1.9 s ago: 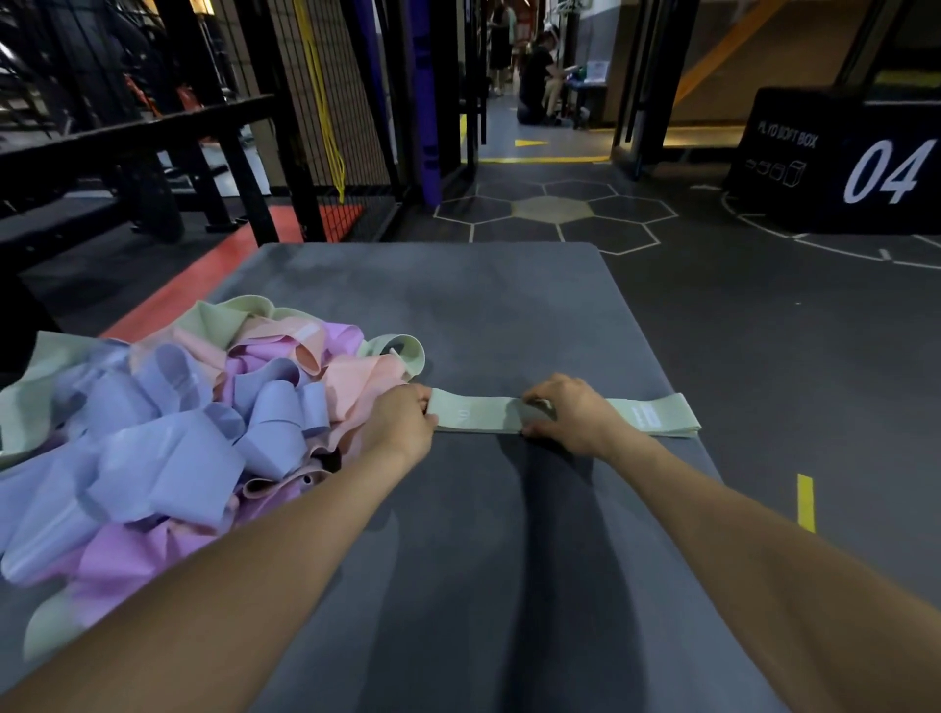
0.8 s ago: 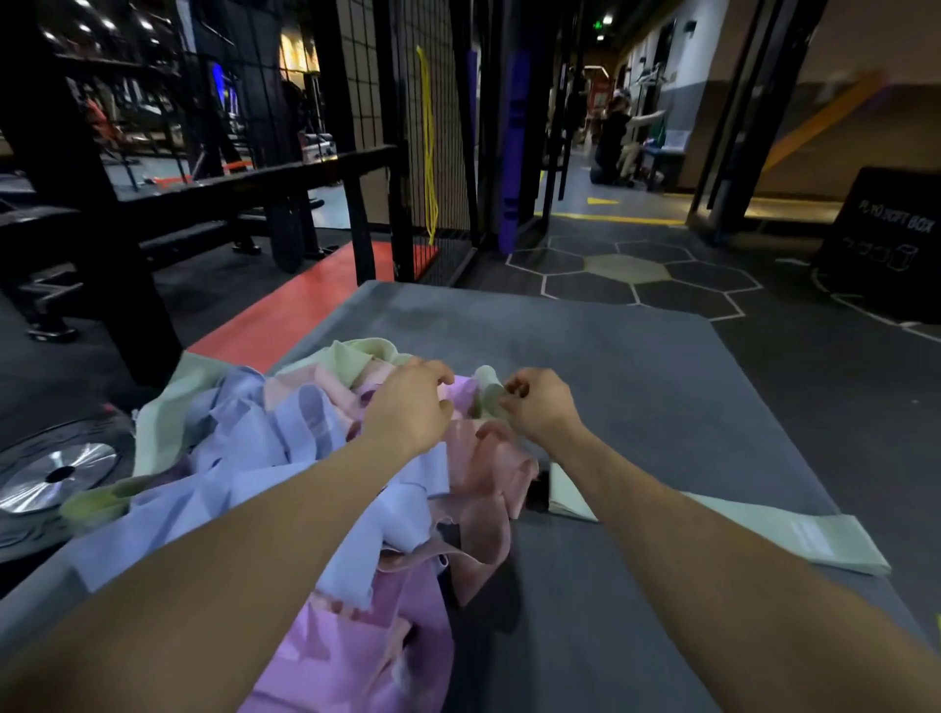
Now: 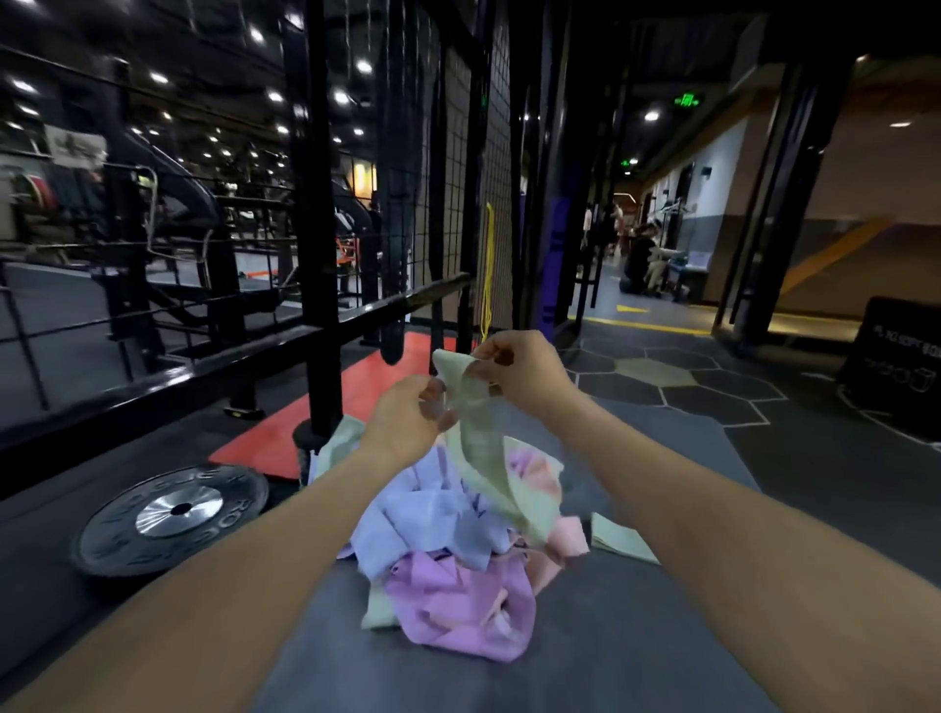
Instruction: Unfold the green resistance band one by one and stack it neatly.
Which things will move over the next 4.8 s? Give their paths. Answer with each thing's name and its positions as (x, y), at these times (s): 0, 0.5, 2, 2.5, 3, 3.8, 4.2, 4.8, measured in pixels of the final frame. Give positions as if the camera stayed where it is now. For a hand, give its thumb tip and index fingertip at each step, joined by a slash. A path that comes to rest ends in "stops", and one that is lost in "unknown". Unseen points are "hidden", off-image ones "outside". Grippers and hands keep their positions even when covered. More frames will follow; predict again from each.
green resistance band: (485, 445) (518, 493) (695, 700) (704, 667) (679, 590) (727, 563) (700, 579) (701, 548)
left hand: (454, 415)/(443, 394) (460, 429)/(463, 435) (629, 623)/(624, 612) (712, 579)/(694, 549) (694, 491)/(685, 490) (653, 590)/(645, 590) (610, 564)/(603, 574) (603, 501)/(597, 490)
right hand: (472, 366)/(475, 366) (517, 405)/(523, 414) (766, 644)/(761, 662) (716, 537)/(720, 542) (698, 455)/(728, 493) (834, 492)/(828, 497) (844, 566)/(841, 563) (819, 563)/(825, 567)

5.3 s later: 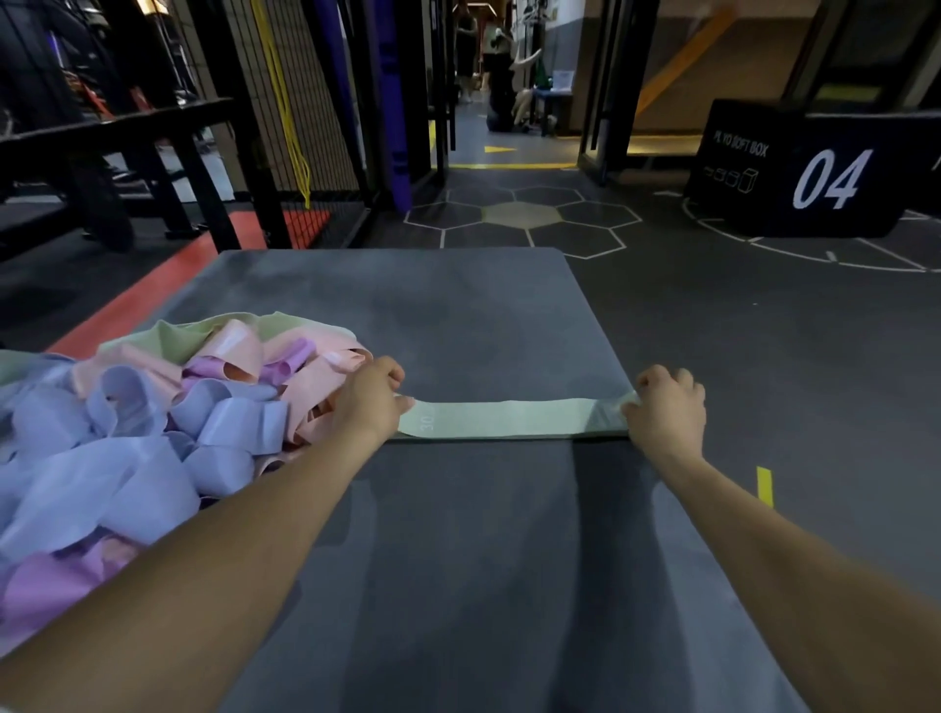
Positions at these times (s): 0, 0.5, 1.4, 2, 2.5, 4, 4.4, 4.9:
green resistance band: (515, 418) (478, 418) (559, 418) stops
green resistance band: (188, 335) (188, 335) (188, 335) (177, 339) (152, 352) (366, 507) (313, 479) (343, 534)
left hand: (405, 398)/(399, 381) (405, 445)/(403, 392) (342, 390)/(353, 360) (73, 345)/(87, 319) (45, 370)/(61, 349) (172, 438)/(130, 432) (161, 542)/(130, 539) (259, 484)/(261, 461)
right hand: (640, 402)/(646, 381) (477, 437)/(480, 393) (412, 394)/(414, 362) (185, 339)/(176, 321) (169, 347)/(154, 352) (345, 359)/(356, 359) (386, 361)/(372, 368) (307, 415)/(289, 434)

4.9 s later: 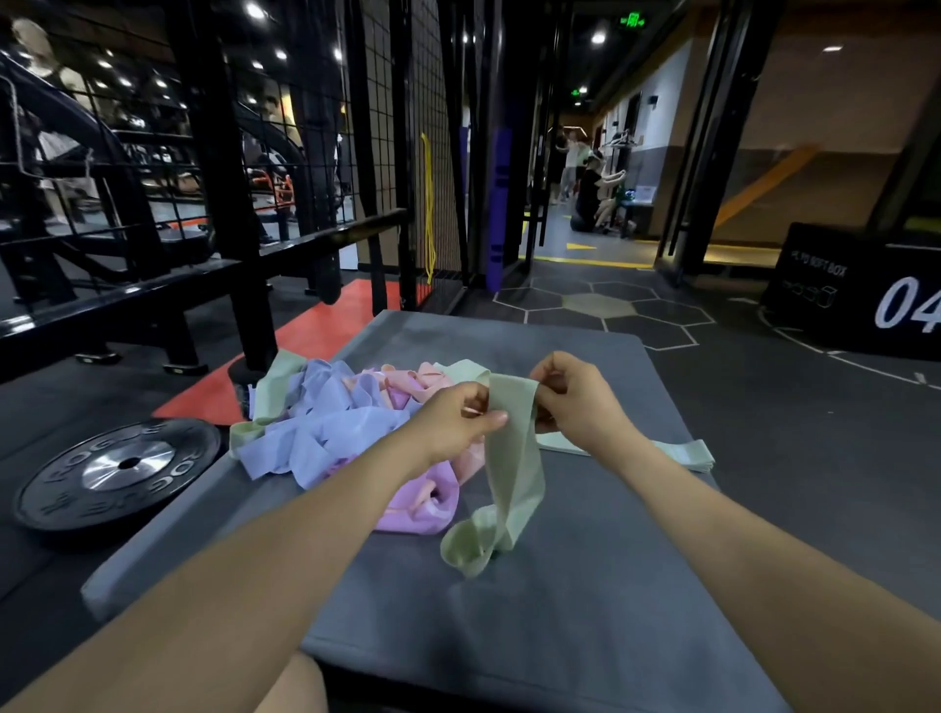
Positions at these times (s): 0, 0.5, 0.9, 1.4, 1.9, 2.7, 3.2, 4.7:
green resistance band: (510, 473) (469, 415) (449, 419) (525, 481) (530, 459) (526, 476) (552, 485) (593, 566)
left hand: (505, 417)/(506, 408) (439, 352)/(439, 349) (392, 379)/(392, 381) (497, 453)/(497, 444) (499, 444)/(509, 448) (458, 433)/(453, 433) (497, 437)/(493, 432) (498, 558)/(512, 542)
right hand: (534, 388)/(535, 390) (492, 480)/(497, 460) (507, 475)/(530, 466) (535, 468)/(534, 469) (530, 440)/(541, 433) (513, 437)/(533, 434) (532, 438)/(544, 433) (687, 566)/(672, 565)

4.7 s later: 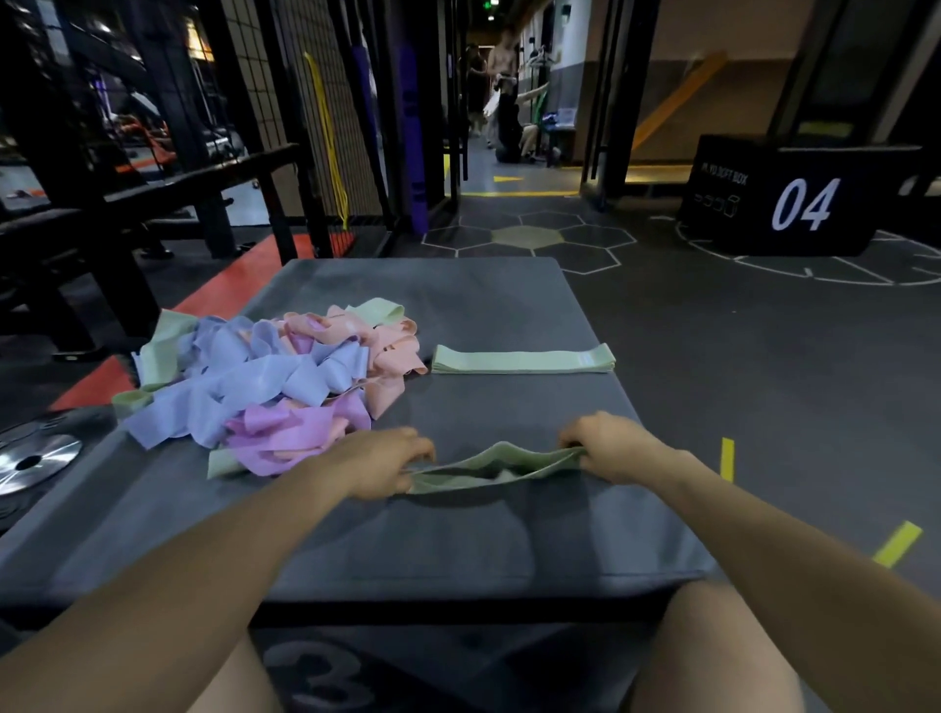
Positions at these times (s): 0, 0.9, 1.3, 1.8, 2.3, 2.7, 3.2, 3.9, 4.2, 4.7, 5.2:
green resistance band: (496, 466) (507, 484) (510, 470) (520, 349) (520, 348) (522, 353) stops
green resistance band: (376, 310) (376, 310) (376, 310) (376, 310) (376, 310) (376, 310) (376, 310) (369, 312) (356, 305) (360, 280) (387, 351)
left hand: (410, 476)/(425, 460) (390, 473)/(378, 460) (394, 453)/(386, 451) (427, 345)/(423, 342) (439, 348)/(437, 345) (439, 358)/(436, 352) (413, 326)/(415, 318) (319, 316)/(313, 307) (316, 314)/(313, 305) (326, 255)/(321, 260) (344, 316)/(341, 311)
right hand: (583, 452)/(572, 454) (633, 484)/(641, 486) (622, 464)/(626, 458) (616, 353)/(618, 350) (613, 345)/(607, 343) (619, 352)/(612, 350) (538, 324)/(536, 319) (391, 314)/(386, 298) (369, 301)/(363, 300) (348, 236)/(344, 234) (380, 311)/(379, 305)

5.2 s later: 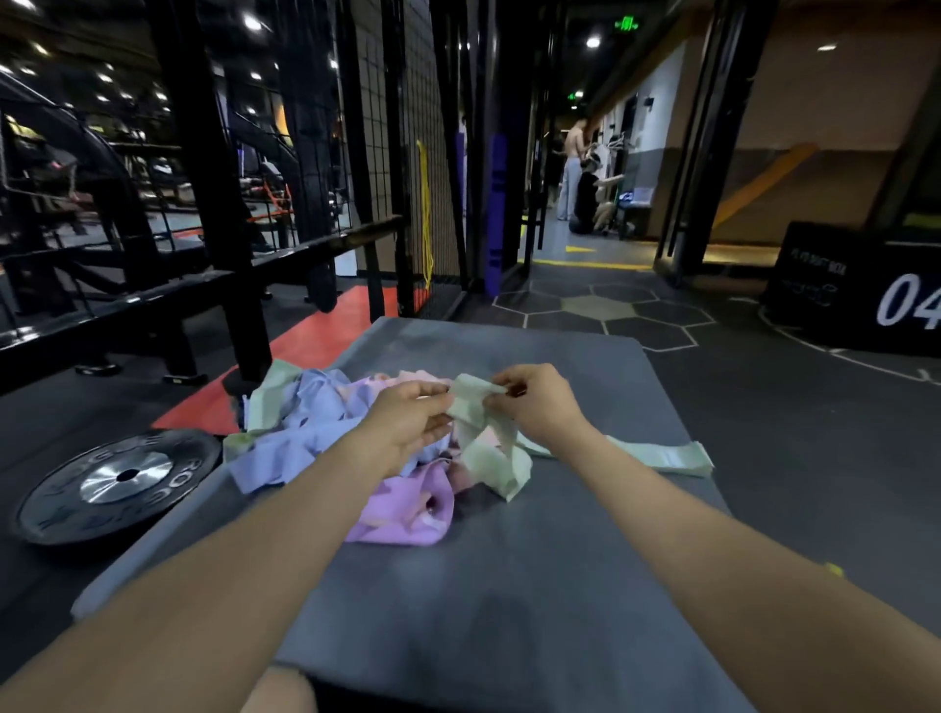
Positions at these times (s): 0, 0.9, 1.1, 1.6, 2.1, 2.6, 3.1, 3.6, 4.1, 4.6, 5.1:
green resistance band: (488, 437) (435, 525) (438, 526) (472, 497) (558, 565) (555, 559) (588, 480) (597, 460) (594, 464) (568, 463) (638, 461)
left hand: (453, 397)/(451, 393) (333, 498)/(345, 502) (339, 500)/(349, 489) (361, 478)/(367, 467) (457, 550)/(456, 542) (452, 543)/(451, 541) (506, 445)/(499, 438) (530, 423)/(523, 417) (526, 429)/(516, 419) (522, 442)/(523, 425) (497, 417)/(502, 401)
right hand: (487, 396)/(485, 389) (511, 490)/(516, 477) (518, 507)/(522, 497) (580, 509)/(577, 511) (683, 596)/(700, 616) (709, 619)/(711, 612) (717, 484)/(721, 483) (700, 441)/(707, 441) (693, 442)/(702, 439) (581, 461)/(585, 429) (546, 437)/(550, 412)

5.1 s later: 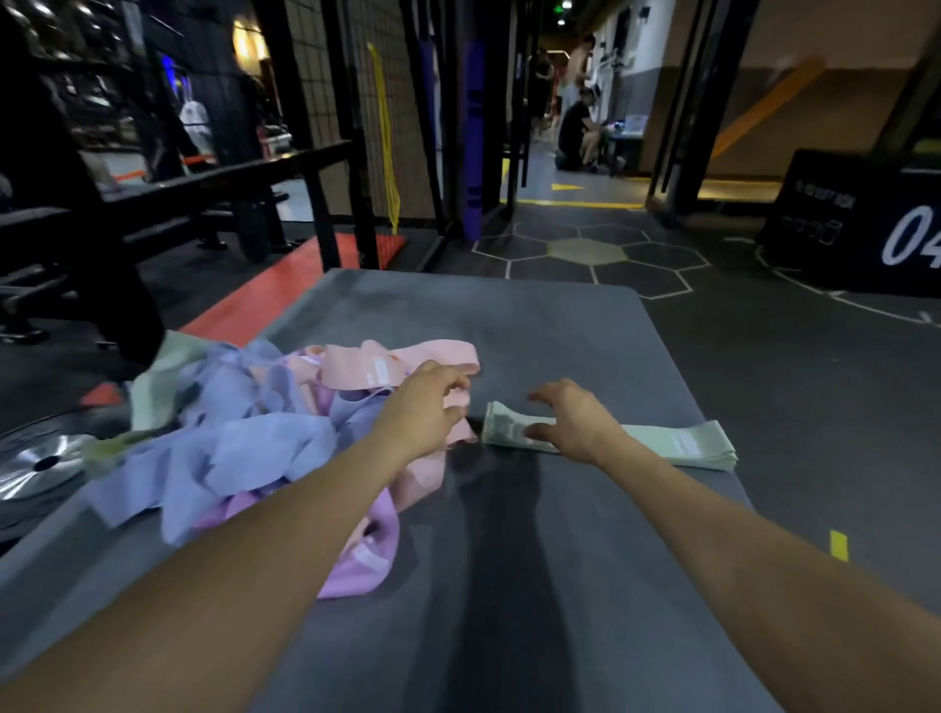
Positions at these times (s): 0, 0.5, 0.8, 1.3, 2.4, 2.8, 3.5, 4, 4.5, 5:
green resistance band: (159, 382) (159, 382) (183, 360) (201, 374) (230, 376) (277, 424) (330, 409) (488, 468) (572, 511) (484, 637)
left hand: (459, 404)/(465, 381) (206, 401)/(209, 374) (148, 401)/(139, 376) (158, 409)/(141, 386) (189, 270)/(179, 264) (236, 369)/(228, 365) (290, 389)/(297, 339) (462, 456)/(461, 471) (564, 504)/(574, 520) outside
right hand: (524, 428)/(529, 391) (280, 422)/(293, 406) (229, 392)/(234, 369) (250, 402)/(253, 393) (264, 336)/(279, 317) (284, 404)/(279, 405) (355, 326)/(338, 303) (631, 407)/(637, 390) (712, 541)/(730, 543) (540, 628)/(543, 641)

